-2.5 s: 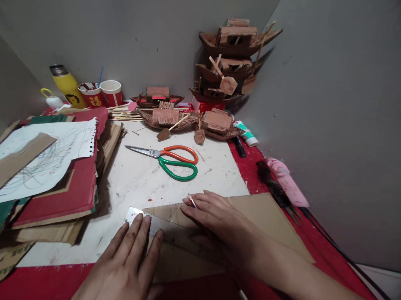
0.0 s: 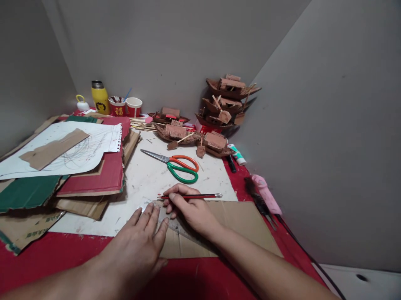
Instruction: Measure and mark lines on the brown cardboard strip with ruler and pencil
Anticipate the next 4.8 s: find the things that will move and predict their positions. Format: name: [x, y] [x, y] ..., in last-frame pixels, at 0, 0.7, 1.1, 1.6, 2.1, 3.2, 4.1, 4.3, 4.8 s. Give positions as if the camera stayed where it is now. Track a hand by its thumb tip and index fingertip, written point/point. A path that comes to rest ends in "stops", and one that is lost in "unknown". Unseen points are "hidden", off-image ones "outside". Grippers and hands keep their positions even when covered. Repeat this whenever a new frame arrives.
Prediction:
red pencil: [191, 196] [186, 197] [183, 198] [183, 197] [184, 198] [209, 209] [212, 214] stops
right hand: [168, 193]/[166, 196] [164, 198]/[162, 201] [164, 199]/[161, 203] [165, 199]/[162, 204] [166, 201]/[161, 204] [186, 209]/[183, 217] [190, 212]/[184, 218] stops

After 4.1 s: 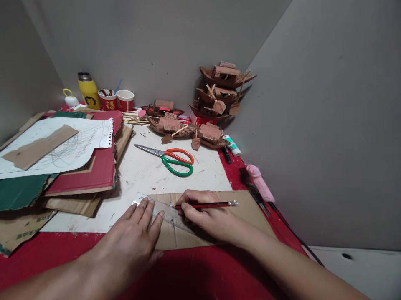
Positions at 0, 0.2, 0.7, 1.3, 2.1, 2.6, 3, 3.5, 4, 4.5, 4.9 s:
brown cardboard strip: [210, 218] [210, 218] [210, 218] [210, 218] [210, 218] [210, 218] [210, 218] [217, 237] [237, 238] [245, 257] [258, 264]
clear plastic ruler: [172, 217] [172, 216] [171, 216] [173, 220] [175, 228] [178, 227] [169, 218] [166, 212] [139, 180] [147, 195] [145, 186]
red pencil: [206, 205] [206, 205] [207, 207] [226, 214] [215, 211] [207, 204] [207, 202] [230, 201] [260, 189] [254, 208] [263, 205]
left hand: [162, 247]/[162, 214] [163, 246]/[162, 214] [162, 246]/[162, 214] [162, 246]/[162, 219] [162, 234]/[161, 223] [152, 224]/[145, 214] [149, 234]/[144, 230] [149, 227]/[137, 227] [137, 186]/[137, 169] [146, 196]/[145, 179] [139, 194]/[144, 178]
right hand: [184, 205]/[178, 211] [184, 206]/[177, 211] [185, 206]/[178, 212] [196, 194]/[187, 192] [196, 198]/[185, 191] [195, 200]/[191, 187] [195, 210]/[191, 189] [208, 207]/[200, 196] [235, 185]/[227, 178] [236, 209]/[226, 201] [240, 203]/[230, 194]

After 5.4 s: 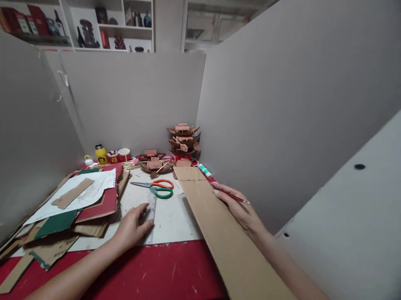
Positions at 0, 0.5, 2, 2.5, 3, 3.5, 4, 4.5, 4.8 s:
brown cardboard strip: [216, 229] [219, 219] [225, 215] [205, 227] [169, 224] stops
clear plastic ruler: [150, 217] [182, 217] hidden [152, 214] [143, 216] stops
red pencil: [231, 195] [234, 189] [245, 191] [212, 195] [191, 181] [196, 168] [200, 166] [202, 165] [204, 165]
scissors with orange and green handles: [154, 187] [156, 186] [166, 180] stops
left hand: [149, 220]/[150, 206] [153, 198]/[157, 189] unknown
right hand: [214, 189]/[209, 184] [217, 182]/[214, 178] [225, 180]/[220, 176] [199, 191]/[195, 187] [183, 177]/[178, 179] [191, 164]/[191, 161] unknown

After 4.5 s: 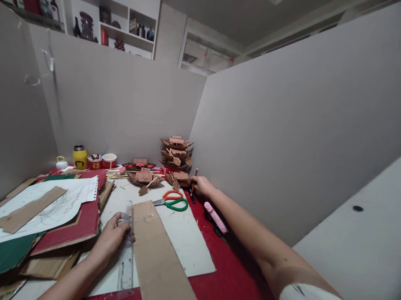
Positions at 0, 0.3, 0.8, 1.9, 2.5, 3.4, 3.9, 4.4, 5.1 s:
brown cardboard strip: [154, 248] [154, 248] [154, 248] [161, 268] [148, 278] stops
clear plastic ruler: [126, 247] [126, 248] [127, 248] [126, 242] [121, 246] [124, 245] [135, 260] [158, 237] [153, 231]
red pencil: [194, 182] [195, 182] hidden [169, 232] [167, 201] [166, 198] [161, 252] [174, 239] [168, 244]
left hand: [132, 226]/[131, 219] [132, 227]/[131, 220] [132, 228]/[132, 221] [132, 220]/[129, 208] [129, 223]/[125, 207] [128, 224]/[127, 211] [139, 225]/[131, 216] [138, 219]/[133, 217] [152, 242]/[151, 219]

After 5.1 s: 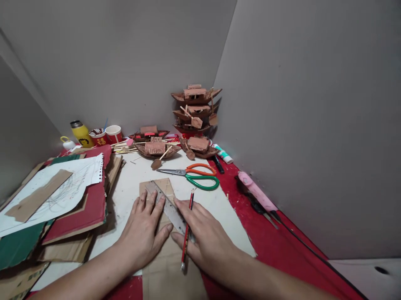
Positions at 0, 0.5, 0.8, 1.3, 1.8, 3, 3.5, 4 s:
brown cardboard strip: [170, 250] [170, 250] [176, 253] [206, 256] [199, 271] stops
clear plastic ruler: [169, 210] [167, 202] [176, 207] [193, 201] [175, 236] [170, 227] stops
red pencil: [187, 229] [187, 223] [199, 224] [230, 230] [208, 248] [214, 229] [220, 229] [222, 229]
left hand: [168, 224]/[165, 198] [159, 204]/[148, 182] [157, 205]/[144, 192] [156, 219]/[141, 215] [167, 280]/[166, 237] unknown
right hand: [176, 235]/[171, 202] [185, 221]/[173, 200] [199, 227]/[185, 204] [226, 225]/[205, 211] [204, 242]/[184, 230] [212, 238]/[191, 220] [219, 237]/[195, 222] [220, 236]/[196, 221]

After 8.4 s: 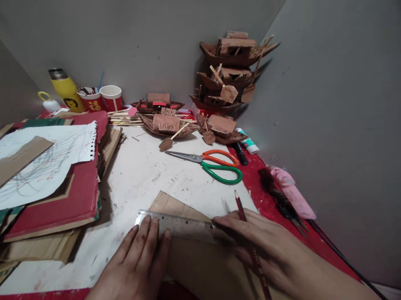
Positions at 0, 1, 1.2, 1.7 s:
clear plastic ruler: [179, 226] [166, 222] stops
red pencil: [250, 240] [187, 202] [184, 201] [180, 201]
left hand: [155, 267]/[168, 236] outside/[171, 234] outside/[170, 234] outside/[171, 233]
right hand: [241, 240]/[213, 221] [154, 208]/[162, 210] [152, 207]/[158, 211] [151, 208]/[156, 214]

